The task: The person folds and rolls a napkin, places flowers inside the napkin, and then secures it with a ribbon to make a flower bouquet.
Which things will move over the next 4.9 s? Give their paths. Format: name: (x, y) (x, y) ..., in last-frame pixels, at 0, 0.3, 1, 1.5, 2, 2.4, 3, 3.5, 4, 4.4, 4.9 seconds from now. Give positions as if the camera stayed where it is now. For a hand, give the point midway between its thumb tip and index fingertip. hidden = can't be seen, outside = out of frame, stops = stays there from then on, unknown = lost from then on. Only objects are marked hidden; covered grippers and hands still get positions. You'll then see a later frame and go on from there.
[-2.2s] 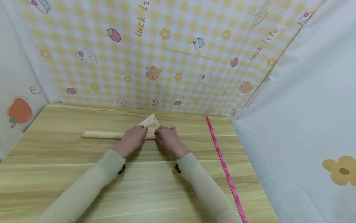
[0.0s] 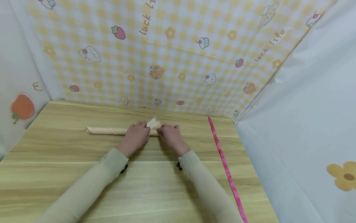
rolled beige napkin: (130, 132) (130, 131) (130, 135) (137, 133) (135, 132) (138, 131) (142, 133) (148, 135) (155, 138) (164, 140) (167, 144)
left hand: (144, 135) (145, 132) (144, 136) (146, 139) (146, 138) (148, 138) (148, 143) (154, 146) (153, 136) (163, 138) (168, 141)
right hand: (154, 132) (155, 133) (154, 138) (154, 143) (157, 143) (157, 143) (157, 151) (160, 160) (163, 166) (166, 171) (172, 168)

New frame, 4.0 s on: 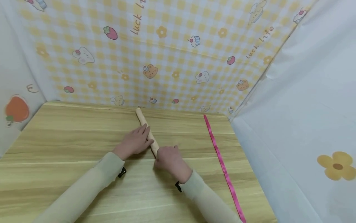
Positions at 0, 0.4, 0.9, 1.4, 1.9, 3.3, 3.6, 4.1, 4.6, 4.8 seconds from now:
rolled beige napkin: (150, 136) (159, 138) (163, 141) (162, 142) (163, 143) stops
pink satin ribbon: (221, 162) (221, 162) (221, 162) (221, 161) (222, 163) (204, 159) (201, 158) (201, 145) (189, 128) (186, 125)
left hand: (148, 134) (158, 136) (163, 139) (164, 141) (163, 146) (181, 138) (177, 137) (168, 130) (156, 121) (154, 120)
right hand: (158, 163) (162, 169) (167, 165) (209, 143) (216, 151) (180, 139) (181, 139) (190, 136) (191, 130) (192, 128)

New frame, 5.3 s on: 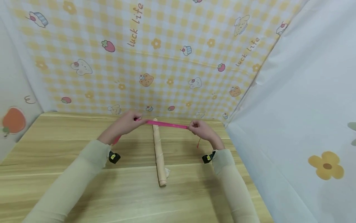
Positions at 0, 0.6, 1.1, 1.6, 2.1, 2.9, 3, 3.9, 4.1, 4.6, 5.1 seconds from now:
pink satin ribbon: (170, 125) (163, 117) (160, 112) (158, 119) (160, 123) (161, 134) (160, 135) (159, 140) (159, 143) (158, 148) (158, 148)
left hand: (138, 122) (132, 115) (134, 111) (136, 118) (136, 122) (133, 132) (133, 134) (127, 144) (126, 146) (124, 153) (122, 155)
right hand: (188, 129) (183, 120) (177, 115) (172, 120) (173, 127) (178, 135) (179, 137) (182, 144) (183, 146) (186, 150) (191, 148)

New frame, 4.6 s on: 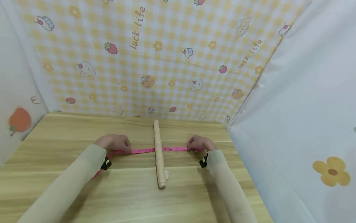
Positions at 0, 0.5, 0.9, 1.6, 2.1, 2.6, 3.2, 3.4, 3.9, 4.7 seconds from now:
pink satin ribbon: (158, 149) (159, 149) (158, 150) (157, 150) (157, 154) (158, 155) (158, 156) (158, 156) (158, 157) (158, 143)
left hand: (124, 153) (122, 155) (114, 156) (90, 154) (84, 157) (82, 149) (91, 136) (98, 130) (121, 112) (149, 103)
right hand: (186, 151) (191, 150) (198, 154) (208, 156) (210, 153) (209, 147) (204, 135) (199, 131) (184, 118) (159, 113)

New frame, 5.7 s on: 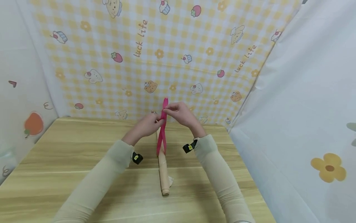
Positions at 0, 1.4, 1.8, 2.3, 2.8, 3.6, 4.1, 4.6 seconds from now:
pink satin ribbon: (161, 140) (162, 144) (161, 147) (162, 153) (162, 152) (161, 152) (160, 153) (161, 149)
right hand: (161, 111) (162, 141) (152, 158) (146, 181) (163, 151) (161, 153) (161, 154) (159, 150)

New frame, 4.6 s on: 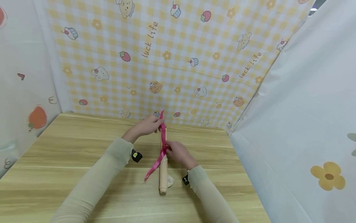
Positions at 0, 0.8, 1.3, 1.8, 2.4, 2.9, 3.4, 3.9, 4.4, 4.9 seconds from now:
left hand: (162, 125) (160, 127) (159, 126) (155, 127) (154, 127) (152, 128) (151, 129) (150, 129) (147, 130) (137, 136)
right hand: (162, 150) (164, 152) (168, 153) (170, 153) (168, 148) (169, 149) (173, 149) (181, 146) (189, 147) (200, 152)

